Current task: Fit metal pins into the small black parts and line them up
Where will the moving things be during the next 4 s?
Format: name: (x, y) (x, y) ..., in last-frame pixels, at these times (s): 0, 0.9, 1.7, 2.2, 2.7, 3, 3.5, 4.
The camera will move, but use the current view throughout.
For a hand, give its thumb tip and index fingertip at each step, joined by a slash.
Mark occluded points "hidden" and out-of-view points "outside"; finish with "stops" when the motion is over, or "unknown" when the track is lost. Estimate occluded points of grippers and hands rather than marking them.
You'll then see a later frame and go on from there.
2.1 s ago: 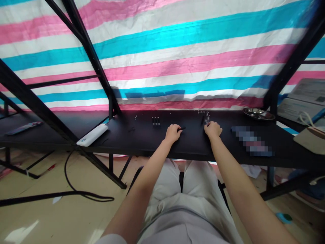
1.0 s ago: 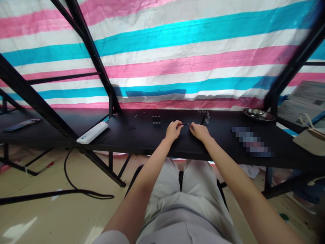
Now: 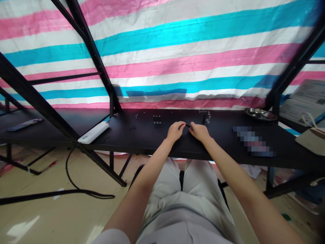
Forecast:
small black bolt: (187, 125) (186, 127) (187, 123) (164, 113) (163, 118) stops
small silver nut: (189, 126) (188, 127) hidden hidden (163, 122) stops
left hand: (184, 125)/(186, 125) (185, 128)/(185, 126) (185, 122)/(186, 121) (164, 114)/(165, 113) (163, 117)/(163, 116) (163, 118)/(163, 116) (164, 118)/(164, 116) (166, 117)/(165, 115)

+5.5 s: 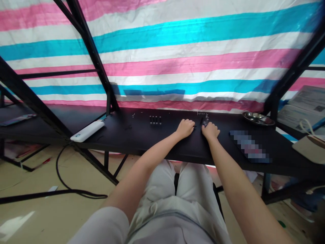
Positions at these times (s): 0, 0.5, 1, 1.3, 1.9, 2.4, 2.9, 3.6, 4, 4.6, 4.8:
small black bolt: (194, 126) (182, 126) (182, 126) (182, 126) (183, 125) (183, 124) (185, 127) (186, 128) (188, 131) (168, 118) (162, 119)
small silver nut: (205, 125) (204, 124) (204, 124) (201, 123) (190, 125) (189, 124) (188, 127) hidden hidden (167, 122) (162, 122)
left hand: (194, 128)/(193, 127) (182, 127)/(183, 126) (181, 128)/(182, 126) (182, 128)/(182, 127) (182, 126)/(182, 125) (182, 126)/(182, 125) (184, 130)/(186, 124) (184, 130)/(185, 128) (186, 133)/(188, 131) (168, 116)/(169, 117) (163, 117)/(163, 117)
right hand: (203, 126)/(208, 125) (203, 125)/(208, 124) (203, 126)/(206, 125) (199, 127)/(202, 126) (191, 129)/(192, 128) (190, 129)/(192, 128) (189, 129)/(191, 128) (187, 130)/(188, 128) (187, 132)/(187, 130) (187, 128)/(188, 129) (187, 128)/(188, 129)

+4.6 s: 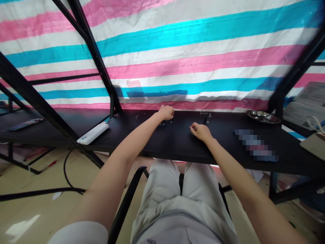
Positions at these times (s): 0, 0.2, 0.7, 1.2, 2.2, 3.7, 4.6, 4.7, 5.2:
small black bolt: (205, 120) (205, 120) (205, 120) (205, 120) (205, 120) (186, 127) (185, 124) stops
small silver nut: (208, 122) (208, 122) (208, 122) (208, 122) (208, 122) (188, 127) (189, 125) stops
left hand: (172, 117)/(172, 117) (166, 117)/(166, 118) (167, 119)/(167, 119) (168, 119)/(168, 119) (185, 118)/(188, 112) (184, 129)/(188, 125) (182, 124)/(183, 125) stops
right hand: (191, 128)/(192, 129) (191, 128)/(192, 129) (191, 128)/(192, 129) (191, 128)/(192, 129) (207, 126)/(211, 126) (188, 129)/(188, 129) stops

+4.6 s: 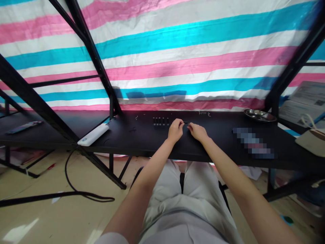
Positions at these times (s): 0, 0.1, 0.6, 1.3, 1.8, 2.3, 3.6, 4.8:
small black bolt: (185, 123) (185, 123) (185, 124) (186, 125) (186, 125) (186, 126) (175, 117) (172, 120)
small silver nut: (188, 125) (189, 124) (188, 124) (189, 126) (189, 126) hidden (175, 121) (172, 124)
left hand: (182, 124)/(183, 125) (183, 124)/(184, 125) (181, 124)/(183, 125) (184, 124)/(184, 126) (185, 125)/(184, 126) (185, 127)/(186, 127) (173, 116)/(175, 116) (171, 120)/(174, 120)

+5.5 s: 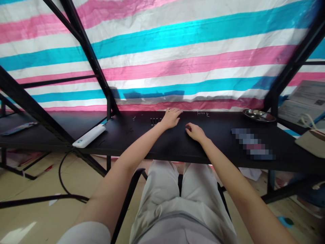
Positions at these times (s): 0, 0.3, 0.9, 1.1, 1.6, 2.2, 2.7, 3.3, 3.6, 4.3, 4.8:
small black bolt: (169, 122) (169, 122) (169, 122) (169, 122) (169, 122) (169, 122) (169, 123) (168, 124) (175, 126) (180, 126) (179, 127)
left hand: (179, 119)/(183, 113) (183, 130)/(185, 123) (185, 135)/(186, 130) (185, 135)/(185, 130) (181, 131)/(183, 129) (158, 122)/(162, 122) (162, 122)/(165, 122) (163, 122)/(166, 122) (172, 123)/(171, 119) (177, 127)/(178, 126) (177, 127)/(178, 126)
right hand: (187, 129)/(186, 127) (191, 128)/(192, 127) (191, 128)/(194, 124) (191, 128)/(194, 124) (190, 128)/(191, 124) (172, 129)/(172, 125) (167, 126)/(168, 124) (168, 126)/(168, 125) (176, 130)/(175, 129) (183, 127)/(183, 128) (181, 128)/(182, 127)

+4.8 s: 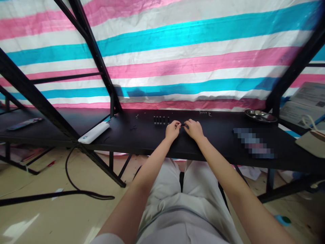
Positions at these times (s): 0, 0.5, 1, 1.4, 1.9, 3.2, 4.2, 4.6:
small black bolt: (168, 120) (168, 120) (168, 120) (168, 120) (168, 120) (168, 120) (175, 121) (183, 126)
small black bolt: (182, 125) (182, 124) (187, 123) (204, 117) (203, 119) stops
small silver nut: (168, 123) (168, 123) (168, 123) (168, 123) (168, 123) (168, 123) (176, 123) (185, 128)
left hand: (180, 125)/(181, 124) (180, 125)/(180, 123) (180, 127)/(181, 124) (179, 128)/(181, 127) (179, 128)/(181, 127) (178, 128)/(181, 126) (174, 122)/(176, 120) (182, 124)/(183, 122)
right hand: (184, 126)/(185, 125) (184, 125)/(183, 125) (187, 124)/(187, 125) (202, 119)/(203, 120) (202, 120)/(202, 121) (203, 124)/(205, 121) (190, 128)/(190, 127) (185, 128)/(184, 125)

